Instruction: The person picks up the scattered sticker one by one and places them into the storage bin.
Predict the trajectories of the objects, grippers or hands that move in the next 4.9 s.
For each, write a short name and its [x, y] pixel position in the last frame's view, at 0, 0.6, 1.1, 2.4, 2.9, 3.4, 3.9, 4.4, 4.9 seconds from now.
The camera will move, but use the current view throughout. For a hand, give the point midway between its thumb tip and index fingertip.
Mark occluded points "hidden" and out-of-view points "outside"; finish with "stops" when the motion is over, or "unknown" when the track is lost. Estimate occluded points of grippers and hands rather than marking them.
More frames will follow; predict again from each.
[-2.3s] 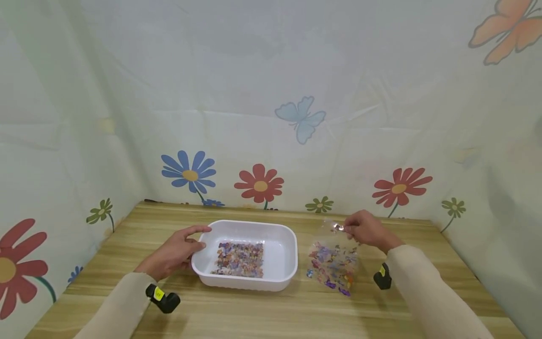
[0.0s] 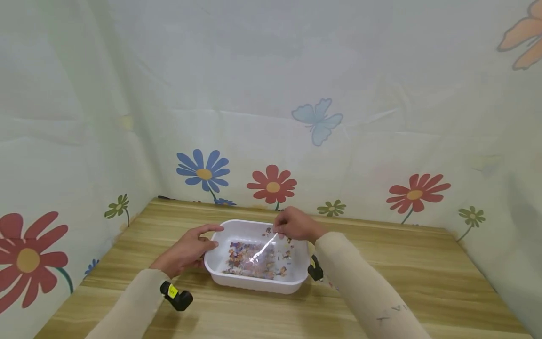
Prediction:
clear sticker sheet with small orange and brown figures: [271, 253] [255, 256] [251, 258] stops
right hand: [269, 230] [259, 234] [255, 237] [289, 234] [315, 239] [347, 258] stops

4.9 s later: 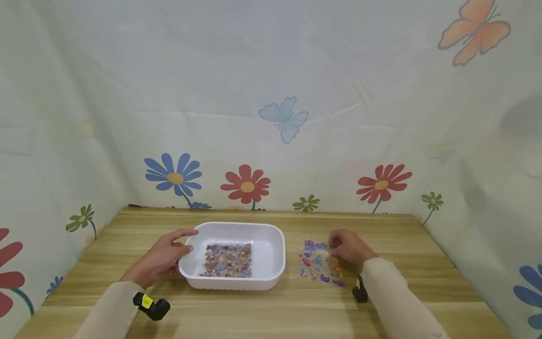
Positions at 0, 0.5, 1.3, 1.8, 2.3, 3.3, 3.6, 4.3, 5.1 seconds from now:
clear sticker sheet with pink, blue and purple stickers: [323, 263] [318, 256] [323, 249] [320, 248] [307, 248] [286, 250] [279, 250] [263, 249] [243, 250]
right hand: [325, 248] [323, 238] [325, 230] [319, 230] [304, 232] [285, 230] [279, 229] [265, 228] [249, 228]

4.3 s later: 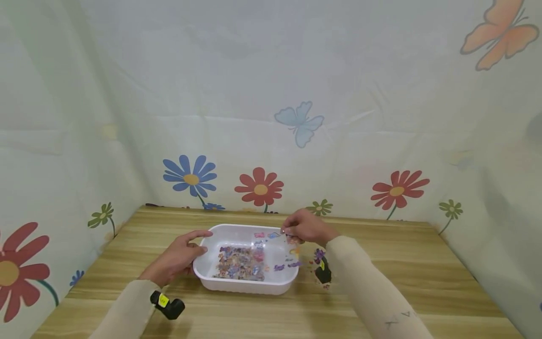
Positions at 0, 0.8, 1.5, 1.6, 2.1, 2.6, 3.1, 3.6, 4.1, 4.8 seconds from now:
clear sticker sheet with pink, blue and purple stickers: [276, 252] [257, 252] [247, 254] [246, 254] [244, 258] stops
right hand: [278, 231] [262, 231] [254, 229] [253, 229] [252, 233] [254, 238] [260, 238] [275, 232] [303, 235] [332, 255]

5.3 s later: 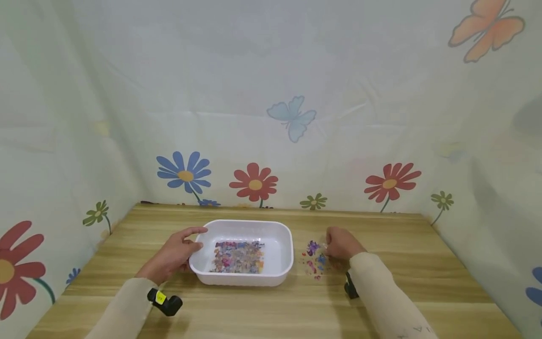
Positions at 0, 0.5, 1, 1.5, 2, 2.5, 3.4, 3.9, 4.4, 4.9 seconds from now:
clear sticker sheet with purple, blue and orange figures: [321, 259] [326, 263] [323, 256] [324, 251] [313, 247] [296, 244] [271, 246] [259, 246] [250, 247] [244, 251]
right hand: [321, 247] [322, 243] [319, 238] [318, 230] [309, 226] [293, 225] [269, 225] [261, 225] [254, 226] [249, 228]

